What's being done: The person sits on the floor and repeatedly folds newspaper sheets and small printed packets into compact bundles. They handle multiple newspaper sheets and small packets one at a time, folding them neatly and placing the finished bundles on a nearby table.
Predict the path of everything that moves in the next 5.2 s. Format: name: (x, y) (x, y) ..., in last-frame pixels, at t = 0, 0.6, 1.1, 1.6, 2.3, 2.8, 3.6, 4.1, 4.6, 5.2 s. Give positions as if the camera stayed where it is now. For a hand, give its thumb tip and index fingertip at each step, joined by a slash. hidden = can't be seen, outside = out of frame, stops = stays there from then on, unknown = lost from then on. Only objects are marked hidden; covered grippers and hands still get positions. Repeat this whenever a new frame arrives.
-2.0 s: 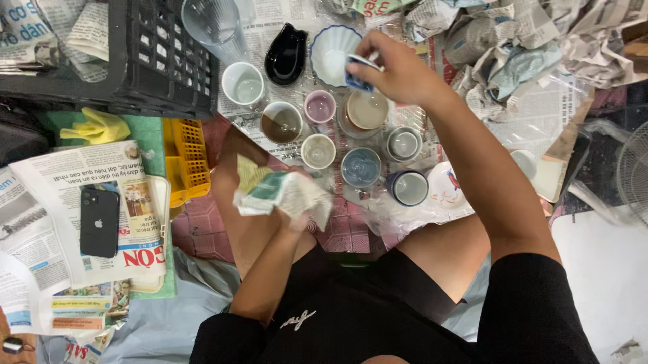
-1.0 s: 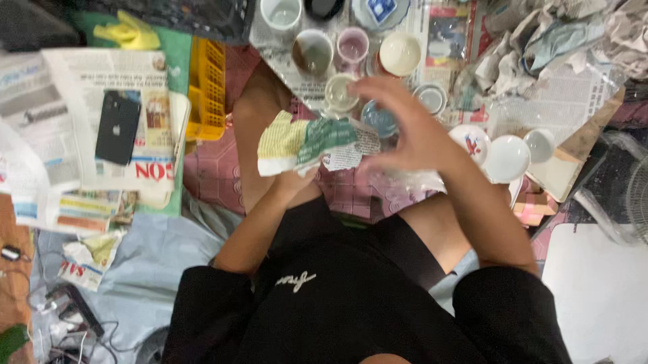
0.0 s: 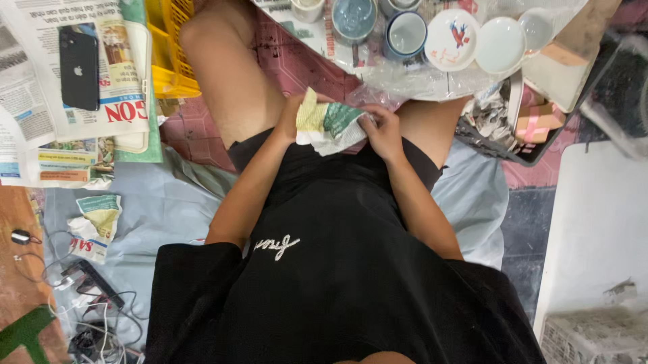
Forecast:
green and yellow newspaper piece: (329, 123) (344, 114) (342, 115) (350, 123) (349, 118) (345, 122) (345, 115) stops
left hand: (325, 112)/(332, 103) (333, 114)/(336, 92) (329, 110)/(334, 101) (343, 118)/(346, 93) (342, 126)/(343, 107) (337, 108)/(339, 105) (332, 103)/(334, 97) (340, 113)/(340, 107) stops
right hand: (361, 117)/(359, 112) (377, 104)/(364, 98) (346, 130)/(357, 116) (361, 120)/(365, 111) (362, 117)/(361, 108) (363, 114)/(360, 109) (357, 119)/(355, 112) (361, 112)/(361, 102) stops

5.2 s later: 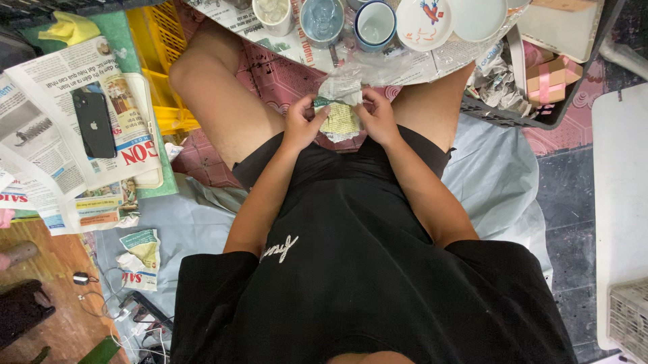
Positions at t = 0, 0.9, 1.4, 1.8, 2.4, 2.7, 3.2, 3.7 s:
green and yellow newspaper piece: (339, 109) (341, 118) (340, 113) (332, 105) (337, 108) (338, 109) (336, 107) (337, 128)
left hand: (328, 109)/(328, 101) (322, 117)/(332, 116) (316, 111)/(329, 99) (321, 100)/(323, 94) (323, 108)/(328, 107) (323, 109)/(329, 112) (334, 112)/(327, 90) (334, 117)/(338, 110)

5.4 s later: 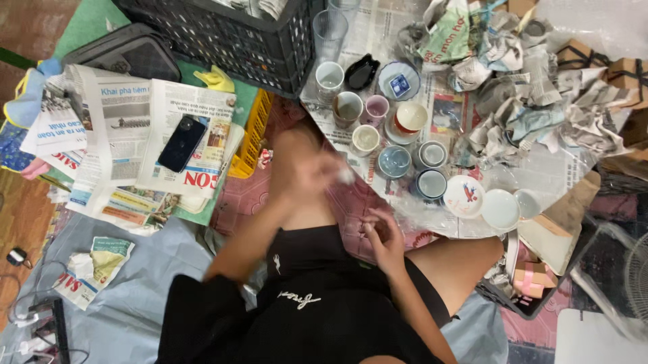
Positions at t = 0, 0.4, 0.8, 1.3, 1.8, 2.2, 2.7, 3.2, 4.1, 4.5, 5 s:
white and blue newspaper sheet: (503, 53) (503, 53) (503, 53) (503, 53) (503, 53) (503, 53) (503, 53) (503, 53) (437, 79) (346, 187) (342, 197)
right hand: (367, 226)/(369, 211) (348, 210)/(347, 199) (354, 210)/(350, 202) (418, 156)/(414, 146) (420, 87)/(418, 78) (404, 85)/(418, 69) (412, 88)/(415, 78) (446, 66)/(453, 52) (432, 125)/(428, 114) (349, 221)/(350, 204) (348, 250)/(349, 242)

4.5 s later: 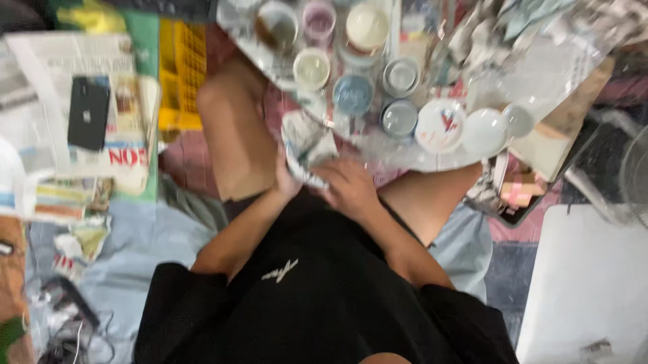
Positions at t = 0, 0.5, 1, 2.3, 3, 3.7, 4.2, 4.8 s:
white and blue newspaper sheet: (307, 147) (304, 159) (329, 177) (320, 185) (317, 184) (328, 173) (325, 177) (345, 172)
white cup with turquoise inside: hidden (309, 158) (332, 191) (413, 21) (406, 29) (415, 58) hidden hidden
left hand: (280, 147)/(306, 133) (289, 140)/(320, 143) (311, 156)/(331, 151) (311, 161)/(330, 161) (310, 165)/(327, 165) (315, 161)/(328, 158) (324, 166)/(330, 154) (296, 152)/(293, 121)
right hand: (318, 187)/(314, 171) (325, 214)/(323, 207) (334, 210)/(332, 202) (416, 35)/(421, 30) (409, 45)/(415, 49) (356, 199)/(373, 157) (347, 184)/(358, 160) (372, 169)/(369, 169)

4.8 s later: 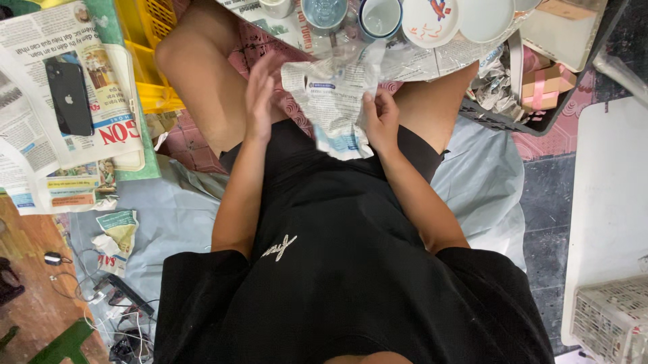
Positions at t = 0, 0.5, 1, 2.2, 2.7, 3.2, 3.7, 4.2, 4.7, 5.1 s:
white and blue newspaper sheet: (336, 103) (327, 111) (314, 116) (351, 131) (293, 167) (289, 161) (288, 163) (274, 149) (274, 140) (278, 144)
left hand: (276, 83)/(270, 51) (306, 77)/(303, 69) (308, 74)/(311, 59) (310, 159)/(310, 148) (269, 175)/(274, 175) (248, 175)/(252, 166) (238, 177)/(244, 170) (231, 148)/(225, 139) (225, 142)/(216, 132) (240, 146)/(228, 137)
right hand: (366, 96)/(363, 98) (357, 105)/(356, 104) (354, 134)/(359, 129) (396, 129)/(417, 103) (318, 183)/(321, 156) (338, 160)/(332, 155) (339, 159)/(336, 157) (338, 139)/(340, 121) (342, 134)/(343, 115) (332, 138)/(335, 113)

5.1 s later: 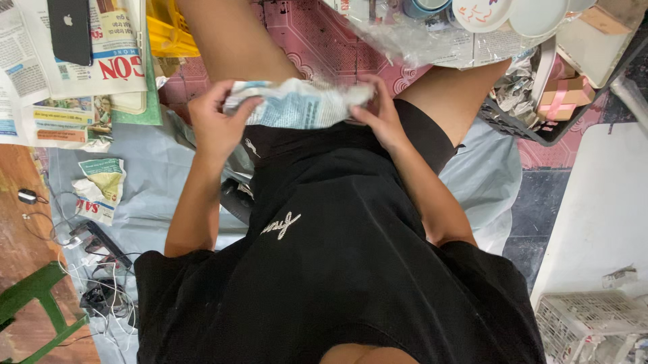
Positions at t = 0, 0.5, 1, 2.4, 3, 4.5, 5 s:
white and blue newspaper sheet: (297, 104) (286, 94) (332, 110) (372, 88) (375, 74) (379, 72) (385, 69)
left hand: (259, 98)/(247, 85) (242, 73)/(231, 60) (355, 81)/(358, 61) (361, 101)/(361, 76) (360, 87)/(349, 69) (375, 88)/(375, 77) (370, 86)/(376, 69)
right hand: (353, 107)/(359, 81) (352, 108)/(352, 100) (321, 143)/(362, 56) (408, 70)/(407, 50) (433, 59)/(434, 41) (382, 92)/(391, 78) (379, 91)/(384, 78)

